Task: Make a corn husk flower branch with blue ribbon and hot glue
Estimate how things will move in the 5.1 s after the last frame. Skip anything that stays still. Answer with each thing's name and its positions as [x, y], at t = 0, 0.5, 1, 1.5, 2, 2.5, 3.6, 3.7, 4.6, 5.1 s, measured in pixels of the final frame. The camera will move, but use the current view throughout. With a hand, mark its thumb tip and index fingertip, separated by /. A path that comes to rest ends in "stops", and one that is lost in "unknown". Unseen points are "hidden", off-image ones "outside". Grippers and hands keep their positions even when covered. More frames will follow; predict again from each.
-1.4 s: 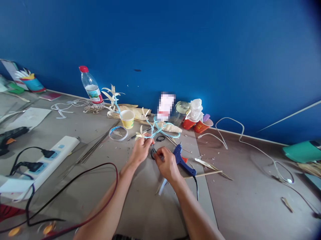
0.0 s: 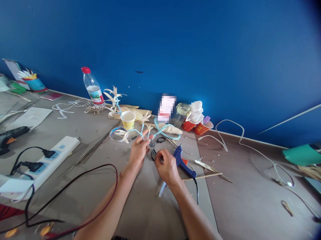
corn husk flower branch with blue ribbon: [141, 135] [144, 132] [149, 134] [150, 135] [149, 135] [151, 135] [148, 133] [148, 133] [144, 134] [140, 134]
left hand: [152, 139]/[150, 132] [152, 140]/[149, 136] [151, 138]/[144, 141] [152, 137]/[145, 142] [153, 139]/[149, 138] [155, 140]/[151, 137] [152, 139]/[147, 136] [152, 139]/[149, 138] [151, 138]/[147, 138] [150, 136]/[145, 140]

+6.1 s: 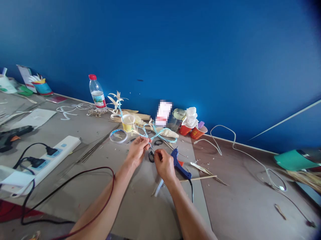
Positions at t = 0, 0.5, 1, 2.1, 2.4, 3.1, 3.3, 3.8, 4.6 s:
corn husk flower branch with blue ribbon: [143, 134] [143, 134] [141, 134] [142, 137] [143, 136] [152, 134] [153, 134] [154, 133] [150, 133]
left hand: [150, 139]/[147, 141] [150, 138]/[148, 138] [151, 139]/[146, 139] [147, 135]/[145, 139] [148, 135]/[146, 140] [158, 145]/[160, 143] [160, 147]/[162, 145] [162, 149]/[164, 146] [159, 148]/[159, 149]
right hand: [157, 154]/[153, 154] [156, 155]/[153, 155] [156, 154]/[155, 156] [155, 156]/[152, 157] [157, 155]/[154, 157] [160, 151]/[158, 154] [160, 150]/[158, 154] [160, 149]/[160, 154] [158, 150]/[156, 152]

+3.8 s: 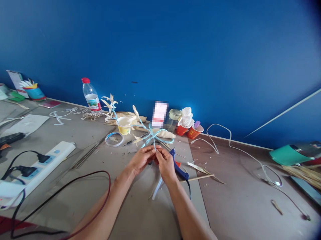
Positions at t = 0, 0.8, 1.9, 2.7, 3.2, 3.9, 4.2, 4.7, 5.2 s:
blue hot glue gun: [175, 163] [175, 163] [175, 163] [175, 163] [175, 163] [175, 163] [175, 163] [171, 164] [181, 163]
left hand: [158, 151]/[161, 148] [156, 150]/[156, 151] [154, 148]/[154, 151] [155, 149]/[157, 151] [156, 149]/[158, 151] [154, 149]/[155, 147] stops
right hand: [156, 151]/[156, 156] [154, 152]/[152, 154] [157, 153]/[154, 152] [158, 151]/[156, 154] [159, 150]/[158, 153] [164, 144]/[164, 142] [176, 163]/[176, 158] [178, 174]/[176, 158] [180, 170]/[179, 171]

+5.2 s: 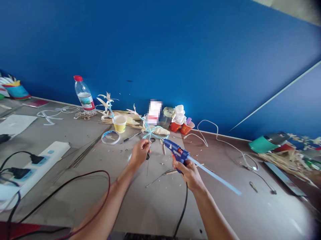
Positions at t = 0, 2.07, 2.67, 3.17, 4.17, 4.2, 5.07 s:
blue hot glue gun: [178, 152] [168, 160] stops
right hand: [176, 161]/[175, 162] [161, 167]/[162, 163] [159, 166]/[162, 165] [160, 166]/[164, 167] [161, 165]/[166, 168] stops

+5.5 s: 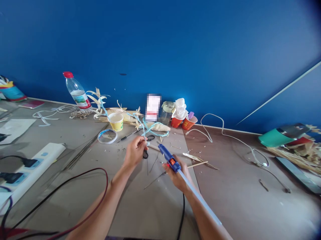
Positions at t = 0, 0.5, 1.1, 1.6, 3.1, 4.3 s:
corn husk flower branch with blue ribbon: [142, 127] [143, 128] [145, 129] [143, 131] [144, 130] [149, 132]
blue hot glue gun: [171, 160] [179, 152] [176, 154] [177, 159] stops
left hand: [146, 142]/[148, 141] [147, 142]/[148, 142] [149, 143]/[150, 143] [149, 143]/[150, 143] [148, 143]/[152, 138] [153, 146]/[152, 144]
right hand: [165, 164]/[170, 166] [177, 159]/[180, 154] [177, 157]/[181, 154] [151, 165]/[152, 158] [157, 160]/[155, 166] [152, 165]/[149, 172]

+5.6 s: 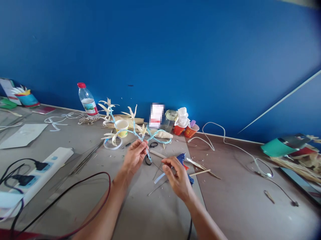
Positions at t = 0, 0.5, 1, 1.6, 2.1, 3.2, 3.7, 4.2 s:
corn husk flower branch with blue ribbon: [137, 135] [137, 139] [146, 139] [146, 139] [150, 139] [150, 140] [149, 143] [149, 144]
left hand: [147, 143]/[144, 144] [150, 145]/[149, 146] [146, 143]/[148, 144] [147, 144]/[144, 144] [151, 147]/[150, 148] [156, 149]/[156, 150] [156, 149]/[156, 148] [158, 153]/[158, 154]
right hand: [163, 166]/[161, 163] [157, 166]/[157, 156] [158, 158]/[156, 166] [157, 162]/[154, 169] [156, 145]/[154, 147] [160, 152]/[157, 156] [162, 148]/[162, 151] [164, 152]/[165, 157]

